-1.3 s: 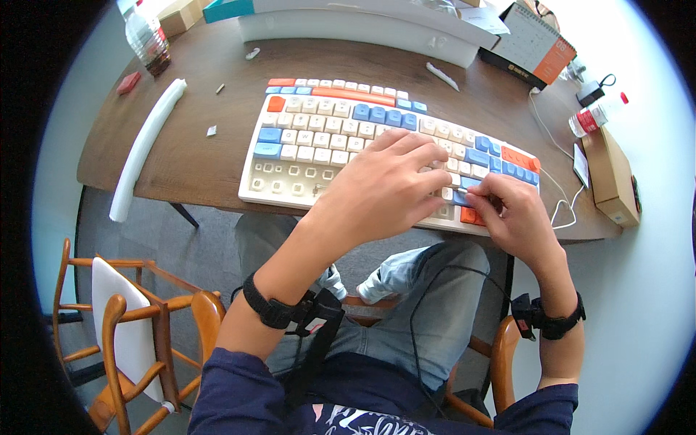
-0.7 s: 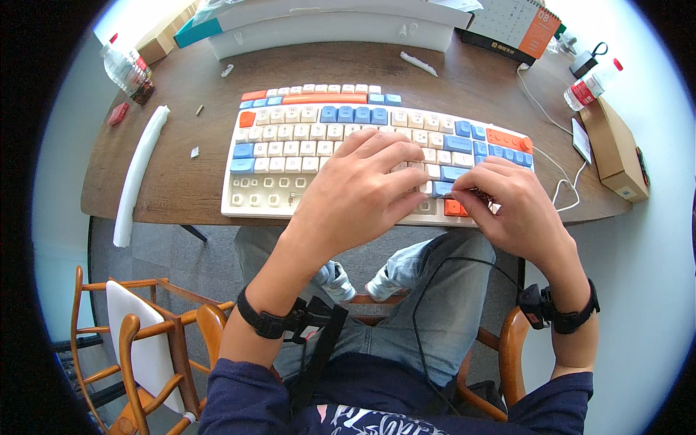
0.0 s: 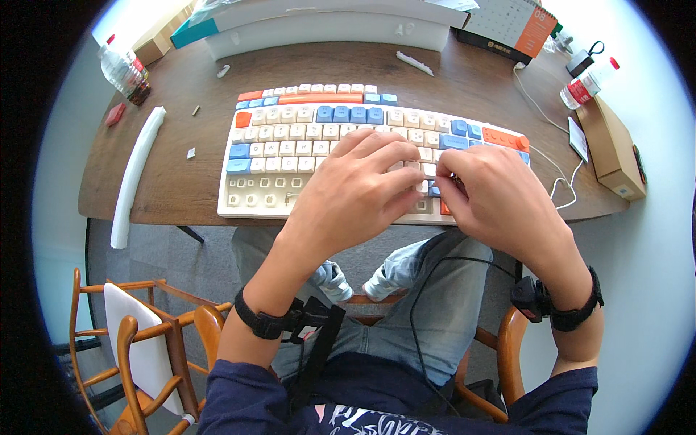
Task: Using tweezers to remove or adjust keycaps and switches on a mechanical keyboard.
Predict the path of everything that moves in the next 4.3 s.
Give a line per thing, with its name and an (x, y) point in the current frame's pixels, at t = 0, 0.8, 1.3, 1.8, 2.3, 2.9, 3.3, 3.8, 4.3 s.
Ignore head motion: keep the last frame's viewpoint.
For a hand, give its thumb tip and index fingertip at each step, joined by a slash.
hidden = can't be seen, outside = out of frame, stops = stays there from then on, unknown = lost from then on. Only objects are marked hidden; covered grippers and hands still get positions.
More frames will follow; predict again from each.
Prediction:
cream keycap: (422, 187) (422, 187) (423, 186) (404, 119) (384, 65) (376, 87) stops
left hand: (418, 195)/(415, 180) (418, 195)/(416, 178) (420, 195)/(419, 177) (418, 194)/(423, 177) (386, 81)/(387, 67) (379, 83)/(375, 80) stops
right hand: (444, 183)/(451, 181) (449, 183)/(456, 184) (449, 189)/(459, 193) (440, 196)/(454, 197) stops

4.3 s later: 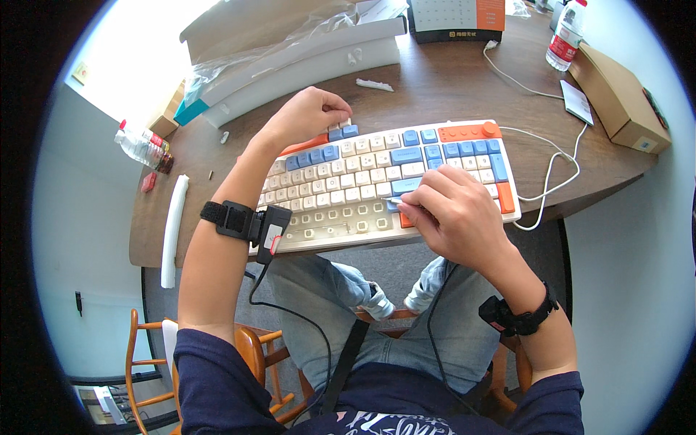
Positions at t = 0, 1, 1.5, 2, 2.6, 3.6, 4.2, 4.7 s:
metal tweezers: (397, 200) (441, 195) (440, 195) (438, 195) (437, 197) (427, 198) (439, 186) (442, 185)
wide blue keycap: (394, 204) (394, 204) (394, 204) (394, 204) (402, 202) (304, 265) stops
right hand: (407, 209)/(420, 209) (428, 194)/(442, 196) (437, 203)/(445, 202) (442, 193)/(450, 193) (442, 204)/(449, 199) (434, 203)/(444, 200) (445, 192)/(452, 185) (446, 191)/(453, 184)

